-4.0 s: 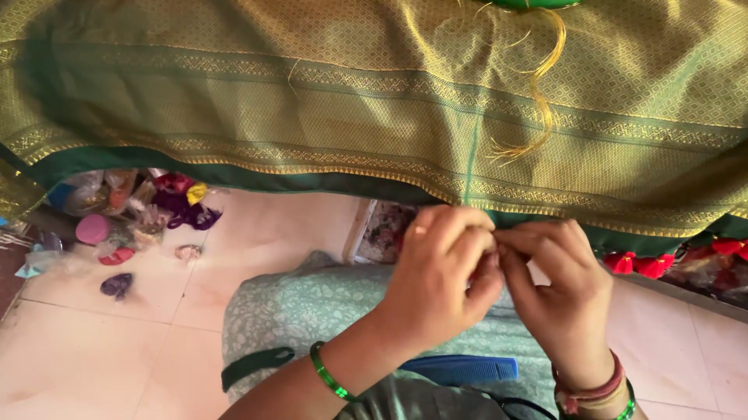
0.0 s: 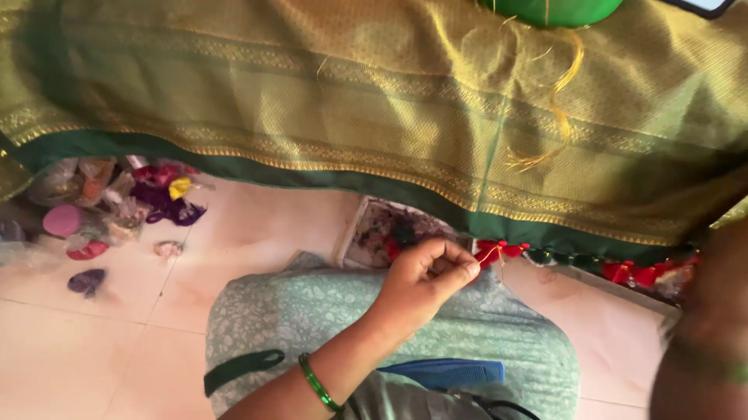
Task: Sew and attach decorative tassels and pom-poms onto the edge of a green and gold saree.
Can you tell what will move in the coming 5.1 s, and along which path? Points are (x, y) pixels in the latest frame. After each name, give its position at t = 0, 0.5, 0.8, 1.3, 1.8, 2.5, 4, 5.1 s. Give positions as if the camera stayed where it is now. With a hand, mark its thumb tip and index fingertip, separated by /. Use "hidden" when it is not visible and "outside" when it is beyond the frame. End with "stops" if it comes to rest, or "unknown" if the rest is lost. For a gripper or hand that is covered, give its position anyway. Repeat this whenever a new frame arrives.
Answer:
black-handled scissors: hidden hidden hidden (536, 361) (538, 342) (598, 308) (502, 399) (502, 399)
red thread bundle: hidden hidden (472, 265) (470, 264) (467, 264) (469, 272) (372, 353) (520, 294)
sewing needle: hidden hidden hidden hidden hidden hidden (378, 322) (494, 311)
left hand: (474, 271)/(472, 268) (458, 255)/(462, 258) (473, 274)/(471, 273) (460, 251)/(458, 257) (464, 246)/(461, 244) (480, 250)/(491, 253) (364, 343)/(374, 348) (517, 273)/(516, 264)

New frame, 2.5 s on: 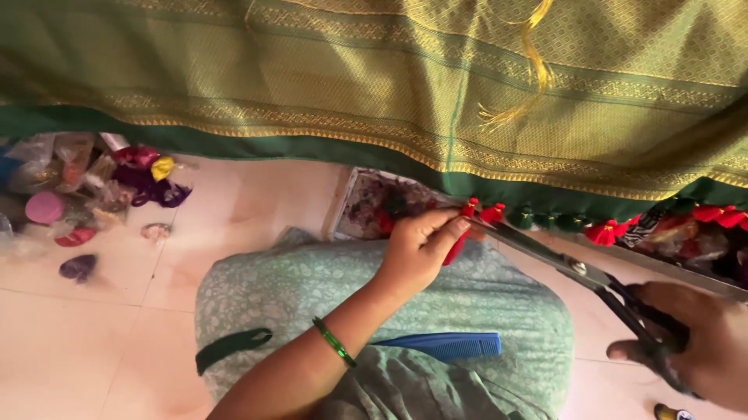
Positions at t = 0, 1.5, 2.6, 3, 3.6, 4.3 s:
black-handled scissors: (590, 278) (496, 374) stops
red thread bundle: (455, 246) (365, 331) (508, 266) (489, 288) (486, 290) (470, 303)
sewing needle: hidden (370, 300) (482, 284) (550, 274) (500, 282) hidden
left hand: (465, 223)/(478, 225) (356, 322)/(368, 327) (502, 244)/(503, 235) (460, 306)/(454, 303) (485, 310)/(481, 299) (520, 228)/(523, 233)
right hand: (610, 349)/(637, 296) (460, 321)/(452, 315) (537, 267)/(537, 259) (565, 274)/(561, 269) (512, 282)/(514, 277) (508, 292)/(507, 284)

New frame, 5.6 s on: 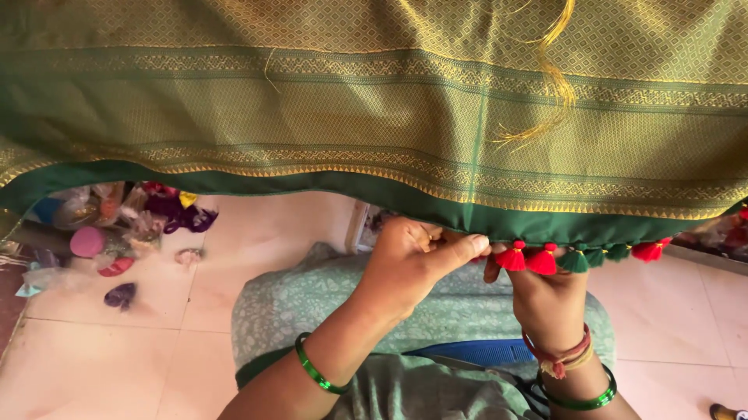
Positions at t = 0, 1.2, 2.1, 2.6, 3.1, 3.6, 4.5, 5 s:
red thread bundle: hidden (458, 270) (466, 258) (483, 272) (483, 269) (487, 261) (465, 248) (479, 233)
sewing needle: hidden (483, 213) (506, 225) (521, 232) (529, 228) (537, 223) hidden hidden
left hand: (477, 244)/(484, 241) (473, 229)/(470, 257) (475, 226)/(484, 247) (489, 228)/(512, 250) (492, 228)/(513, 252) (490, 224)/(511, 245) (464, 242)/(480, 252) (462, 226)/(461, 226)
right hand: (502, 253)/(500, 247) (538, 294)/(533, 288) (517, 238)/(526, 240) (555, 214)/(566, 214) (565, 216)/(571, 217) (591, 204)/(592, 205) (530, 290)/(494, 273) (485, 238)/(472, 238)

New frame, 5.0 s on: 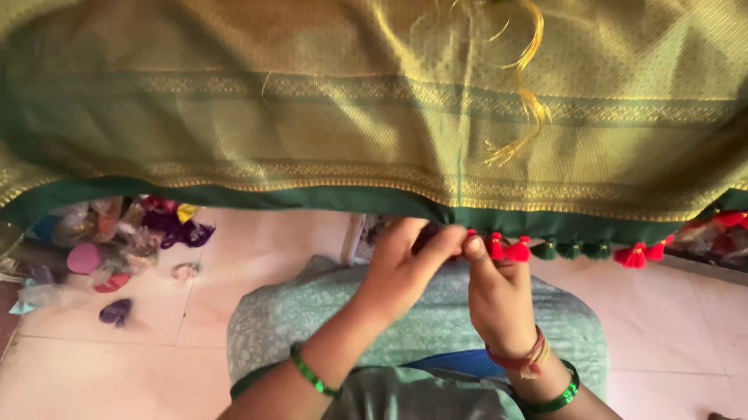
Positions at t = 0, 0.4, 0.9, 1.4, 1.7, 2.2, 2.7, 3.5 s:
blue comb: (456, 362) (456, 362) (480, 349) (555, 319) (557, 292) (572, 304) (569, 268) (446, 357)
red thread bundle: (469, 237) (457, 249) (457, 243) (460, 250) (462, 248) (461, 251) (459, 238) (458, 247)
left hand: (452, 230)/(451, 231) (475, 226)/(481, 214) (473, 216)/(471, 227) (472, 220)/(473, 235) (472, 222)/(472, 236) (469, 218)/(470, 234) (467, 218)/(468, 232) (464, 259)/(473, 262)
right hand: (475, 242)/(463, 242) (482, 350)/(475, 332) (528, 357)/(506, 337) (608, 320)/(569, 306) (586, 299)/(564, 283) (600, 298)/(582, 290) (599, 287)/(587, 272) (480, 312)/(474, 275)

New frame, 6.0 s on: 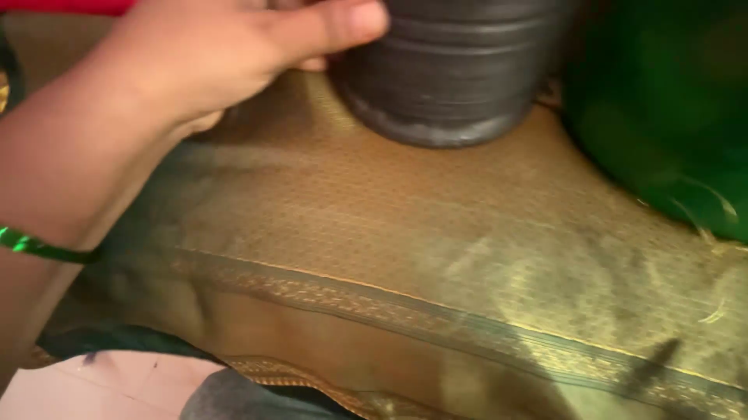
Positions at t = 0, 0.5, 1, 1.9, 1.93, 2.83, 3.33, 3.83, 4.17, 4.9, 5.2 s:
red thread bundle: hidden hidden (603, 362) (611, 308) (608, 308) (615, 307) (609, 337) (627, 321) (616, 327) (625, 338) (630, 340)
single gold thread strand: hidden hidden hidden hidden hidden hidden hidden (745, 324) outside (657, 413) outside
left hand: outside/(350, 6) (287, 61)/(267, 34) (188, 133)/(192, 122) (670, 383)/(656, 371) (667, 386)/(657, 371) (660, 410)/(635, 384) (655, 380)/(660, 391) (675, 385)/(663, 384) (670, 391)/(666, 380) (666, 384)/(680, 400) (669, 390)/(684, 405)

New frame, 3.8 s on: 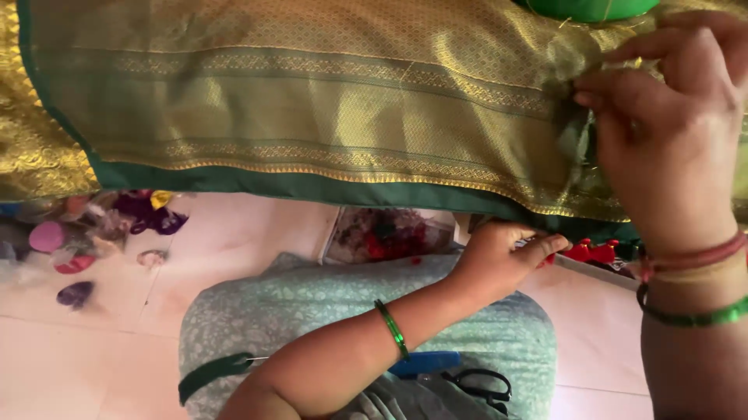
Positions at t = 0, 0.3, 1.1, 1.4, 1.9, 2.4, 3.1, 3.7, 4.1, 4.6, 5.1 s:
red thread bundle: (549, 255) (542, 262) (549, 269) (553, 269) (553, 262) (543, 261) (528, 254) (532, 249) (534, 245) (536, 241) hidden
single gold thread strand: (579, 146) (593, 191) (549, 254) (534, 275) (520, 271) (532, 283) hidden hidden hidden hidden hidden
left hand: (563, 242)/(558, 249) (559, 244)/(559, 243) (556, 238)/(567, 252) (556, 238)/(569, 252) (551, 235)/(567, 248) (554, 234)/(566, 247) (557, 235)/(545, 254) (537, 250)/(543, 250) (542, 244)/(548, 227) (540, 246)/(543, 243) (530, 248)/(531, 234)
right hand: (620, 104)/(618, 94) (617, 238)/(607, 243) (665, 310)/(661, 301) (549, 292)/(569, 283) (548, 293)/(563, 270) (544, 299)/(556, 274) (629, 293)/(627, 260) (558, 250)/(520, 226) (561, 216)/(542, 206) (591, 272)/(582, 252) (554, 218)/(537, 211)

